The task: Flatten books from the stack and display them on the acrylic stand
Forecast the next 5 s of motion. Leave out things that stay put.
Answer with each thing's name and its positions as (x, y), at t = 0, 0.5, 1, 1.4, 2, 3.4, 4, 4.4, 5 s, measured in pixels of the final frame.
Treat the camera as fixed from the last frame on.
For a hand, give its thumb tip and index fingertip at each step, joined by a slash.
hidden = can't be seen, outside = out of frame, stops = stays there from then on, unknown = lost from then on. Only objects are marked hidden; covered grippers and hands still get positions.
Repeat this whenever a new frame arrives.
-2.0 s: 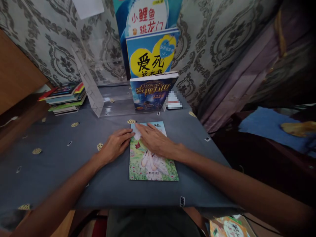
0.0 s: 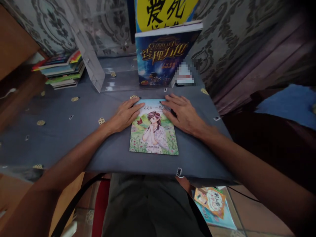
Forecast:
light green book with girl on cover: (154, 127) (151, 128) (144, 132) (145, 131) (147, 131) (144, 130) (147, 129) (144, 123) (146, 122)
left hand: (138, 112)/(143, 105) (138, 111)/(142, 103) (146, 111)/(160, 106) (152, 112)/(170, 108) (153, 117)/(169, 117) (160, 115)/(170, 110) (147, 151)/(163, 130) (150, 153)/(160, 129) (156, 150)/(162, 131)
right hand: (164, 111)/(158, 104) (162, 111)/(158, 105) (175, 101)/(167, 95) (176, 100)/(167, 96) (175, 102)/(166, 99) (176, 103)/(167, 99) (173, 106)/(166, 102) (167, 107)/(157, 103) (174, 147)/(160, 145)

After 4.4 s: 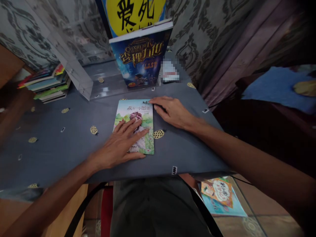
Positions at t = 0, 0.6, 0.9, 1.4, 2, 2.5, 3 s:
left hand: (144, 155)/(150, 130) (149, 152)/(153, 131) (145, 152)/(156, 146) (138, 154)/(151, 152) (122, 132)/(126, 121) (116, 114)/(114, 103) (116, 107)/(114, 104)
right hand: (155, 107)/(146, 104) (164, 147)/(151, 146) (166, 156)/(152, 156) (166, 156)/(153, 155) (150, 126)/(144, 120) (140, 119)/(140, 108) (142, 119)/(140, 108)

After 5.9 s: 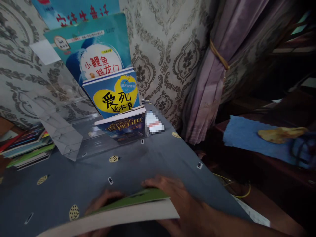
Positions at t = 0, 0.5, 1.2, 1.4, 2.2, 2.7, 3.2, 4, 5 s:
light green book with girl on cover: (121, 212) (117, 175) (132, 159) (132, 155) (126, 138) (122, 117) (119, 108) (127, 110) (125, 119)
right hand: (154, 201)/(141, 187) (150, 182)/(138, 169) (152, 158)/(144, 153) (149, 152)/(142, 148) (143, 136)/(137, 132) (135, 118)/(134, 117) (139, 113)/(138, 113) (140, 117)/(144, 119) (139, 121)/(140, 120)

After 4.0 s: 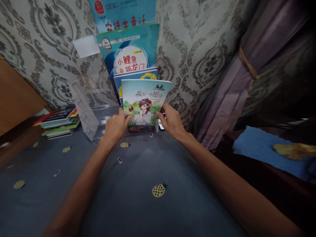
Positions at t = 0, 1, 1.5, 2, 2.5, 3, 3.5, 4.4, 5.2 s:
light green book with girl on cover: (145, 103) (141, 111) (141, 114) stops
left hand: (130, 116)/(121, 112) (128, 117)/(122, 119) (128, 117)/(124, 118) (129, 117)/(125, 118) stops
right hand: (156, 111)/(158, 114) (153, 115)/(154, 115) (156, 114)/(153, 112) (157, 114)/(153, 115) (156, 114)/(153, 112) (156, 113)/(153, 114) (156, 113)/(152, 114) (153, 113)/(156, 109) (152, 116)/(156, 108)

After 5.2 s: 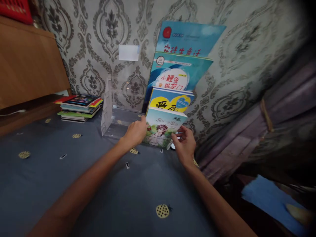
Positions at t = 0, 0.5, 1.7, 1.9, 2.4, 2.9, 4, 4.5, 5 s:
black book with colorful pictures: (80, 101) (80, 101) (80, 101) (80, 101) (80, 101) (83, 100) (80, 105) (74, 118) (73, 143)
left hand: (148, 126)/(145, 123) (145, 128)/(143, 123) (146, 127)/(144, 123) (146, 127)/(145, 123) (92, 94)/(94, 98) (89, 108)/(86, 100) (82, 118)/(85, 109) (73, 136)/(80, 127) (77, 128)/(77, 124)
right hand: (173, 133)/(178, 127) (171, 134)/(180, 128) (176, 133)/(185, 127) (178, 133)/(189, 124) (157, 153)/(151, 152) (135, 170)/(132, 175) (134, 168)/(133, 173) stops

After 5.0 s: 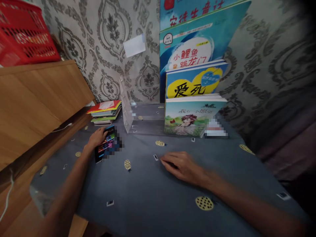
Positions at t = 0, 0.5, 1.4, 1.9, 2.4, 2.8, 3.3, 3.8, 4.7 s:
black book with colorful pictures: (107, 144) (113, 148) (163, 170) (192, 182) (184, 179) (185, 181) (189, 185) outside (216, 234)
left hand: (106, 131)/(106, 128) (107, 135)/(107, 133) (139, 157)/(131, 156) (149, 156)/(149, 159) (151, 156)/(151, 157) (151, 156)/(154, 156) (150, 159)/(155, 159) (152, 210)/(158, 215) (177, 177)/(175, 164)
right hand: (163, 160)/(162, 165) (164, 158)/(164, 164) (155, 177)/(155, 179) (152, 179)/(151, 171) (182, 176)/(179, 159) (199, 176)/(194, 160) (198, 174)/(195, 163) (195, 179)/(196, 176) (197, 178)/(196, 161)

